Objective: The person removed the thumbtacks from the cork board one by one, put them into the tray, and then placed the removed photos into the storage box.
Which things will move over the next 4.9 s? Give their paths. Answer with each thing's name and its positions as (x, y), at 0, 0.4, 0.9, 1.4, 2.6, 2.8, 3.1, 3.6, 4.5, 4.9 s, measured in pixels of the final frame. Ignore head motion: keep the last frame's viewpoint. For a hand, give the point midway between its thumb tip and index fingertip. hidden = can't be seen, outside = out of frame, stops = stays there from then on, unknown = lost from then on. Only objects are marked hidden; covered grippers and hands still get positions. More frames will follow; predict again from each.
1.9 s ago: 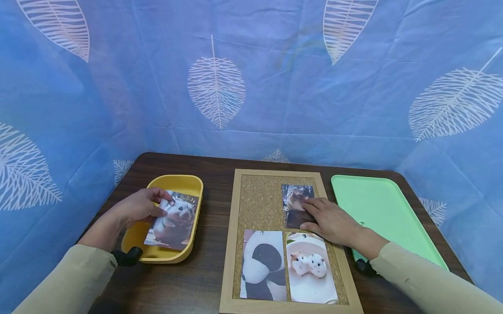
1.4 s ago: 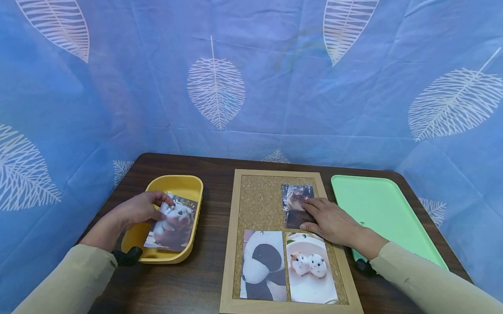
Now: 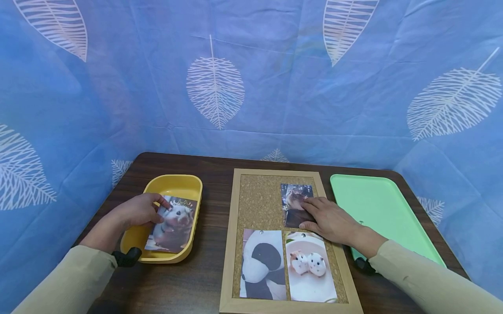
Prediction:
left hand: (171, 216) (168, 214) (172, 204) (205, 190) (286, 201) (291, 205) (293, 209) stops

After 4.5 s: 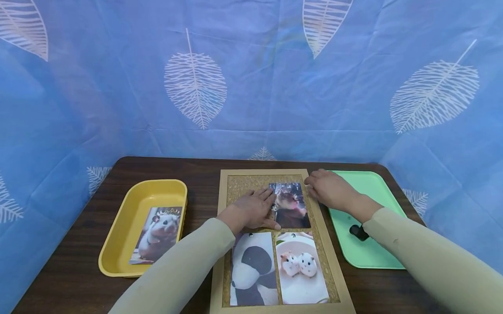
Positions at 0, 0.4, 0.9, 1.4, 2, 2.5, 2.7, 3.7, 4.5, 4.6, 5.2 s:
right hand: (313, 187) (298, 181) (291, 182) (290, 183) stops

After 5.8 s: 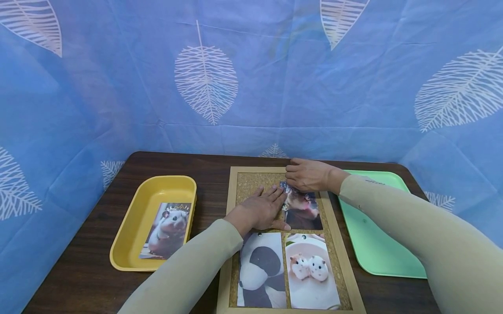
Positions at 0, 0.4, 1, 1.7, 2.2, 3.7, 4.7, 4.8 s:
right hand: (298, 183) (298, 183) (298, 183) (300, 183) (302, 181) (333, 181) (373, 196) (374, 198)

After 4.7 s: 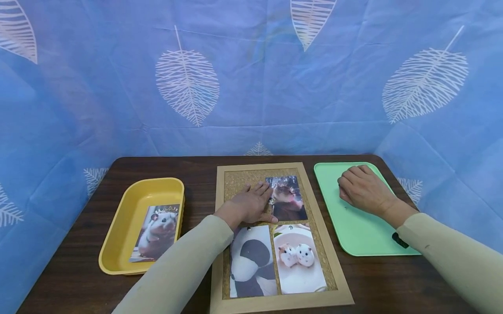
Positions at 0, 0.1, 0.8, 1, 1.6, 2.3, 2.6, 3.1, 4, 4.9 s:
right hand: (349, 185) (350, 187) (351, 190) (351, 190) (348, 192) (317, 190) (309, 192) (303, 198) unknown

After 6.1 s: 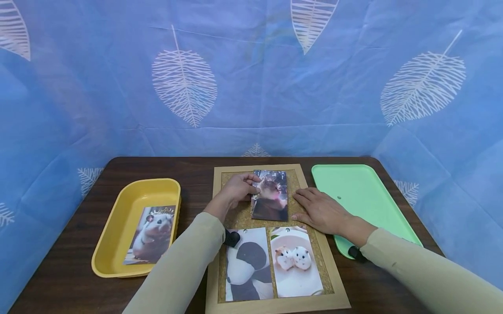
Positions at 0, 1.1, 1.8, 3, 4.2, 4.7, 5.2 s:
dark photo of a brown animal: (270, 195) (258, 185) (235, 182) (159, 199) (125, 227) (133, 230) (133, 232)
left hand: (266, 186) (254, 176) (233, 172) (162, 187) (136, 211) (144, 212) (145, 215)

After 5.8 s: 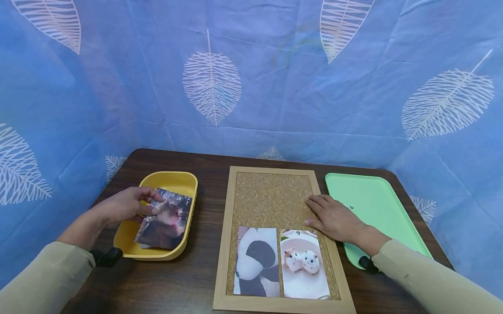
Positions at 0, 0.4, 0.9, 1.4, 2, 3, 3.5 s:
left hand: (166, 207) (166, 209) (163, 211) (160, 206) (201, 214) (254, 257) (255, 259)

